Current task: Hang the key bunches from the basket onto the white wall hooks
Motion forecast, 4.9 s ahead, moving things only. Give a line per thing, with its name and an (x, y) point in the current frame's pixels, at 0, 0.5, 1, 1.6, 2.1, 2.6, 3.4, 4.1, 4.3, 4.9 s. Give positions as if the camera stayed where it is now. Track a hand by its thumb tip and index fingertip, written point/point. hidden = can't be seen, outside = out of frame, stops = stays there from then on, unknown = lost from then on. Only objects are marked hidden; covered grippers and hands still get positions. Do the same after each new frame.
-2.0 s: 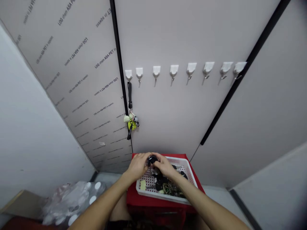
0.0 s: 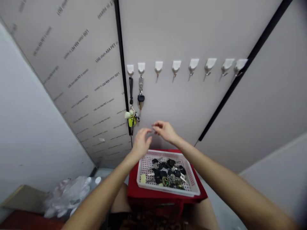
round cluster of black-headed keys: hidden hidden hidden (158, 164) (158, 158) (158, 153) (154, 83) (156, 88) stops
bunch of black-headed keys with long splayed blades: hidden hidden hidden hidden hidden hidden (157, 168) (159, 165) (159, 166) (156, 161)
left hand: (150, 138)/(152, 132) (153, 168)/(154, 167) (152, 165)/(155, 163) (158, 168)/(160, 163) (151, 150)/(156, 153) (155, 151)/(155, 149) (155, 88)/(152, 84) (158, 169)/(160, 162) (155, 170)/(158, 163) (156, 165)/(158, 156)
right hand: (154, 127)/(152, 127) (163, 169)/(159, 163) (162, 180)/(160, 173) (162, 163)/(163, 164) (160, 153)/(159, 156) (160, 148)/(158, 150) (161, 77)/(159, 78) (176, 167)/(172, 165) (173, 167)/(169, 166) (160, 164)/(156, 164)

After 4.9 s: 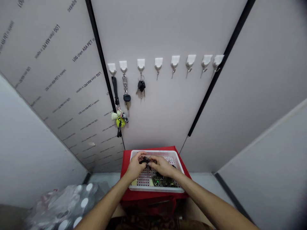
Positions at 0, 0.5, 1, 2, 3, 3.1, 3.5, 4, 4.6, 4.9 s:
bunch of black-headed keys with long splayed blades: (145, 161) (150, 154) (155, 87) (157, 84) stops
small bunch of black-headed keys: hidden hidden hidden (163, 168) (163, 139) (164, 131) (174, 82) (172, 78) (172, 81) (172, 81)
key bunch with dark oval fob with red mark: hidden hidden hidden hidden hidden hidden hidden hidden (166, 170) (161, 165)
left hand: (146, 164)/(147, 155) (151, 159)/(151, 151) (154, 91)/(153, 83) (161, 175)/(162, 165) (165, 143)/(167, 141) (164, 136)/(165, 132) (175, 93)/(173, 85) (175, 91)/(173, 82) (163, 176)/(165, 167) (158, 168)/(160, 166)
right hand: (150, 163)/(145, 163) (152, 153)/(151, 156) (159, 79)/(158, 83) (168, 170)/(161, 164) (166, 135)/(166, 137) (168, 125)/(169, 128) (177, 73)/(177, 77) (177, 70)/(174, 72) (176, 177)/(171, 172) (168, 170)/(164, 167)

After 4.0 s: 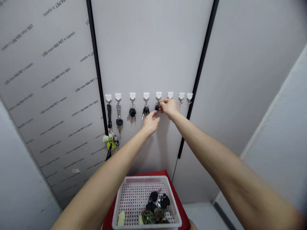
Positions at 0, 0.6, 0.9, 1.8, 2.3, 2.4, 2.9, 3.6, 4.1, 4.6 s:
key bunch with dark oval fob with red mark: hidden (157, 201) (151, 195) (164, 139) (168, 111) stops
bunch of black and silver keys on linked rings: hidden hidden hidden hidden hidden hidden (162, 203) (160, 191) (167, 144) (179, 109)
left hand: (159, 119)/(158, 112) (152, 209)/(155, 197) (147, 199)/(149, 196) (166, 142)/(166, 138) (171, 122)/(166, 112) (168, 126)/(164, 117) (156, 209)/(158, 197) (158, 190)/(161, 187) (170, 149)/(172, 148) (182, 115)/(178, 110)
right hand: (160, 103)/(158, 104) (166, 209)/(161, 202) (157, 200)/(154, 196) (164, 130)/(163, 132) (171, 103)/(170, 105) (171, 104)/(169, 106) (164, 196)/(161, 192) (162, 184)/(161, 187) (171, 138)/(171, 140) (184, 103)/(184, 103)

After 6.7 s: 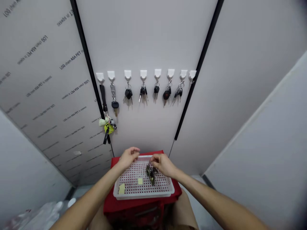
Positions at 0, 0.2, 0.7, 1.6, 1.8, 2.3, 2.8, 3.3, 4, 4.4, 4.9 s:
key bunch with black strap and neon yellow fob: (107, 123) (107, 123) (107, 123) (107, 123) (107, 123) (107, 123) (107, 123) (111, 124) (103, 119) (98, 115) (108, 121)
black-headed key on a silver clip: (115, 101) (115, 101) (115, 101) (115, 101) (115, 101) (115, 101) (115, 101) (114, 99) (109, 94) (100, 79) (111, 86)
round cluster of black-headed keys: (129, 94) (129, 94) (129, 94) (129, 94) (129, 94) (129, 94) (129, 94) (128, 93) (112, 99) (108, 87) (119, 95)
key bunch with brass-colored oval charm: (151, 172) (151, 165) (151, 155) (193, 91) (191, 97) (188, 98) stops
left hand: (141, 154)/(141, 152) (154, 161)/(156, 155) (153, 147)/(153, 147) (191, 99)/(194, 96) (187, 107)/(190, 101) (140, 101)/(126, 82) (127, 97)/(109, 75) (112, 101)/(108, 100) unknown
right hand: (153, 164)/(151, 165) (154, 159)/(152, 159) (158, 150)/(155, 150) (199, 81)/(198, 80) (199, 86)/(198, 85) (154, 99)/(160, 78) (133, 93)/(145, 69) (125, 93)/(130, 84) (106, 94)/(108, 94) (97, 76)/(97, 79) (108, 84)/(109, 88)

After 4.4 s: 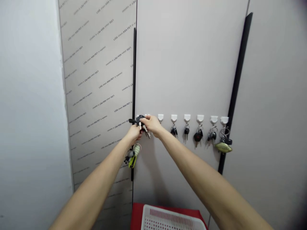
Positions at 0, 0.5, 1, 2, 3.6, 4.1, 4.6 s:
key bunch with black strap and neon yellow fob: (134, 151) (143, 158) (139, 169) (163, 228) outside stops
black-headed key on a silver clip: (141, 121) (148, 127) (147, 137) hidden hidden hidden hidden
round cluster of black-headed keys: (145, 128) (154, 135) (153, 147) outside hidden hidden hidden
bunch of black-headed keys with long splayed blades: (174, 132) (174, 132) (174, 132) (174, 132) (175, 120) (193, 176) hidden
small bunch of black-headed keys: (187, 132) (187, 132) (187, 132) (187, 132) (185, 229) hidden hidden
key bunch with dark oval fob with red mark: (198, 136) (198, 136) (198, 136) (198, 136) (198, 136) (198, 136) (202, 126)
left hand: (143, 129)/(143, 132) (152, 133)/(150, 136) (152, 144)/(149, 146) (168, 223)/(166, 215) (170, 116)/(172, 117) (188, 166)/(189, 171) (187, 208)/(188, 205)
right hand: (142, 122)/(141, 123) (148, 128)/(148, 129) (149, 137)/(148, 139) outside outside/(185, 229) (204, 134)/(203, 135) (207, 119)/(207, 123)

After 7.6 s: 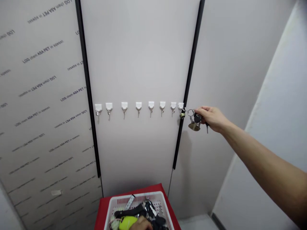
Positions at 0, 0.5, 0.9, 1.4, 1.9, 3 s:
key bunch with brass-colored oval charm: (193, 120) (189, 110) (200, 111) (156, 210) hidden hidden
right hand: (193, 111)/(196, 114) (189, 96)/(192, 98) (199, 95)/(202, 99) (155, 193)/(158, 198) (143, 157)/(147, 173) (123, 164)/(126, 182)

